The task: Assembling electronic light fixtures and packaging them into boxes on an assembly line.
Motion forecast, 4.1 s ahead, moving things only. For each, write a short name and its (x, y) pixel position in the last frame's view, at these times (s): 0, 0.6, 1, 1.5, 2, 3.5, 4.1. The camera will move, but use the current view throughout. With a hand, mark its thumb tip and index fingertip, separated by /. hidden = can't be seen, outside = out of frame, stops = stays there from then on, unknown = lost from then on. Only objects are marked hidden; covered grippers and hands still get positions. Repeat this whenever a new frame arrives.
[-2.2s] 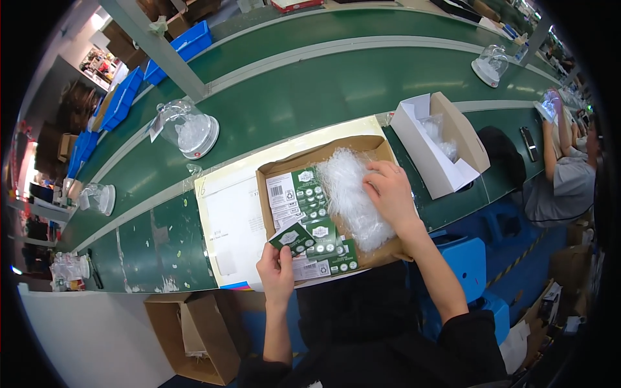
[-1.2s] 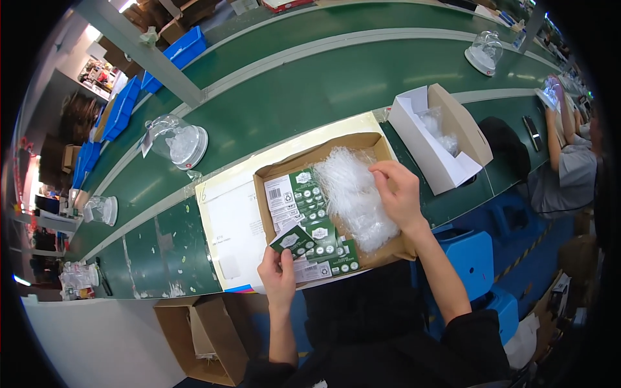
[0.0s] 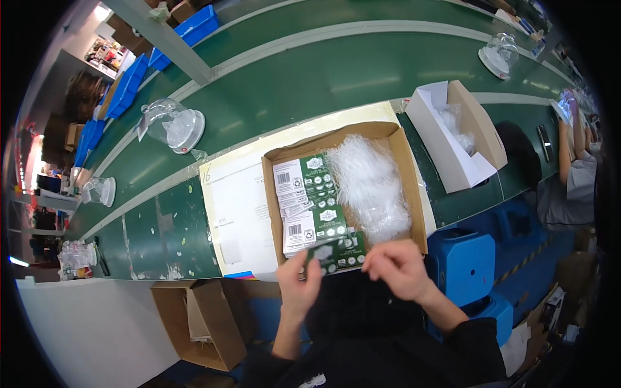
green hang tag: (323, 256) (359, 276) (366, 269) (363, 256) hidden hidden hidden
clear plastic loop fastener: hidden (380, 317) (388, 316) (384, 298) (387, 295) hidden hidden
left hand: (314, 257)/(316, 248) (355, 282)/(361, 262) (351, 281)/(362, 262) (353, 270)/(360, 256) (353, 270)/(358, 254) (340, 258)/(339, 252) (337, 260)/(336, 254)
right hand: (376, 253)/(370, 268) (360, 283)/(359, 299) (362, 281)/(362, 298) (359, 265)/(361, 284) (362, 264)/(360, 282) (363, 259)/(365, 273) (354, 268)/(354, 275)

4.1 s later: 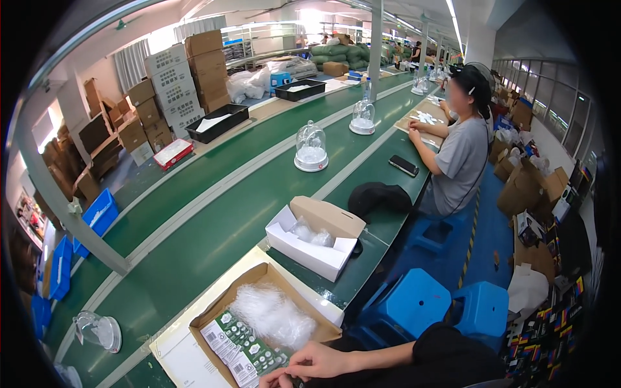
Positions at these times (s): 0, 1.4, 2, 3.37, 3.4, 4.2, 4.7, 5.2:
left hand: (282, 376)/(280, 372) (280, 384)/(275, 384) (297, 382)/(296, 377) (304, 373)/(298, 369) (304, 372)/(299, 369) (294, 372)/(291, 372) (291, 372)/(284, 369) (287, 373)/(281, 372)
right hand: (288, 374)/(296, 378) (293, 373)/(294, 377) (306, 359)/(294, 364) (310, 366)/(303, 360) (311, 366)/(303, 361) (303, 369)/(298, 367) (303, 371)/(297, 369) (296, 372)/(293, 368)

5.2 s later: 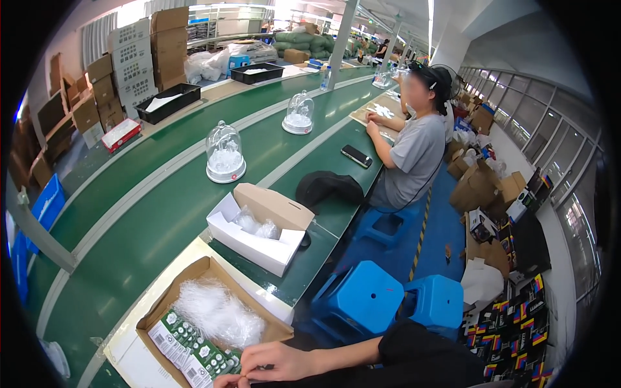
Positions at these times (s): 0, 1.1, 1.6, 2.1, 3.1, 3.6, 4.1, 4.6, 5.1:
left hand: (243, 376)/(237, 375) (243, 381)/(232, 373) (244, 383)/(233, 377) (246, 386)/(236, 383) (255, 380)/(244, 372) (259, 385)/(248, 377) (266, 383)/(260, 376) (268, 379)/(261, 371) (268, 375)/(240, 361)
right hand: (253, 377)/(249, 373) (252, 379)/(245, 376) (251, 382)/(247, 378) (255, 387)/(251, 382) (265, 378)/(261, 373) (268, 384)/(261, 382) (277, 382)/(270, 379) (278, 376)/(276, 370) (272, 371)/(275, 368)

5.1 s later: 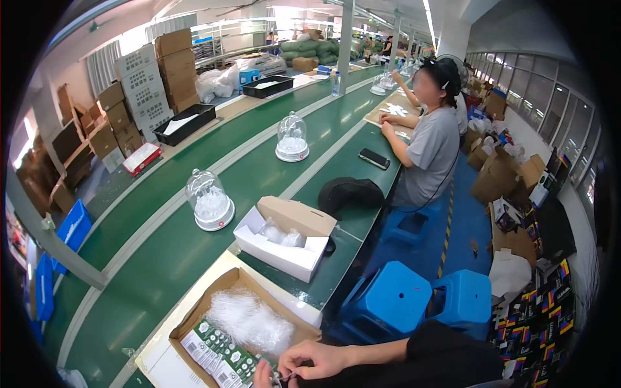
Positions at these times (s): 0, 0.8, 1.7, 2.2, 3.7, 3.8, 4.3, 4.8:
green hang tag: hidden (288, 378) hidden hidden hidden hidden outside (252, 368)
left hand: (292, 377)/(266, 364) (292, 380)/(285, 372) (277, 386)/(277, 382) (277, 384)/(278, 381) (280, 387)/(282, 384) outside/(280, 385) outside/(275, 383) (246, 370)/(241, 356)
right hand: (296, 372)/(299, 370) (300, 367)/(304, 363) (285, 380)/(283, 376) (285, 378)/(277, 374) (298, 383)/(295, 378) (297, 386)/(293, 381) (281, 372)/(280, 366) (251, 345)/(250, 339)

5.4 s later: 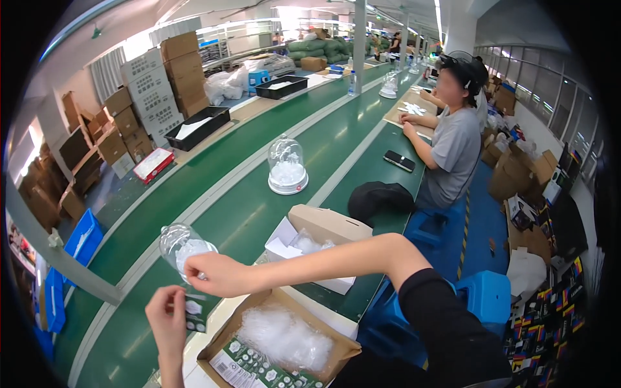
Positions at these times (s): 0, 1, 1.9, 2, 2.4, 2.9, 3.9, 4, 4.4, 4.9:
green hang tag: (195, 312) (164, 256) hidden hidden hidden hidden (146, 321) stops
left hand: (177, 292)/(182, 293) (157, 246)/(154, 240) (168, 251)/(164, 246) (164, 254)/(161, 248) (156, 263)/(153, 254) (148, 269)/(147, 261) outside outside/(279, 387) outside outside
right hand: (193, 283)/(196, 280) (168, 236)/(171, 236) (167, 242)/(175, 248) (163, 244)/(172, 251) (157, 255)/(168, 262) (149, 262)/(158, 269) (340, 343)/(334, 342) (336, 353)/(331, 351) (329, 352)/(324, 355) (326, 361)/(323, 362)

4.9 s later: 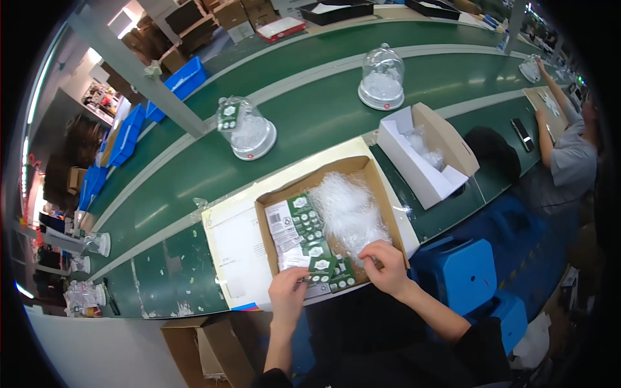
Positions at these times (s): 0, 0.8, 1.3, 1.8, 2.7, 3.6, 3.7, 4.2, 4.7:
green hang tag: (316, 282) (305, 286) (318, 294) (351, 284) (354, 285) (353, 285) (353, 284) (368, 300) (361, 311)
clear plastic loop fastener: hidden hidden hidden hidden (365, 274) (379, 304) (379, 296) (361, 279) (359, 287)
clear plastic loop fastener: hidden hidden hidden hidden (365, 274) (379, 304) (379, 296) (361, 279) (359, 287)
left hand: (302, 279)/(305, 272) (293, 285)/(290, 272) (311, 288)/(312, 290) (338, 290)/(337, 277) (346, 284)/(345, 274) (348, 289)/(346, 278) (349, 289)/(348, 278) (356, 288)/(354, 275) (358, 286)/(356, 281)
right hand: (369, 256)/(366, 255) (355, 269)/(361, 267) (375, 257)/(376, 262) (354, 272)/(351, 271) (367, 274)/(371, 270) (364, 277)/(365, 273) (363, 275)/(366, 271) (364, 281)/(366, 277) (361, 290)/(363, 288)

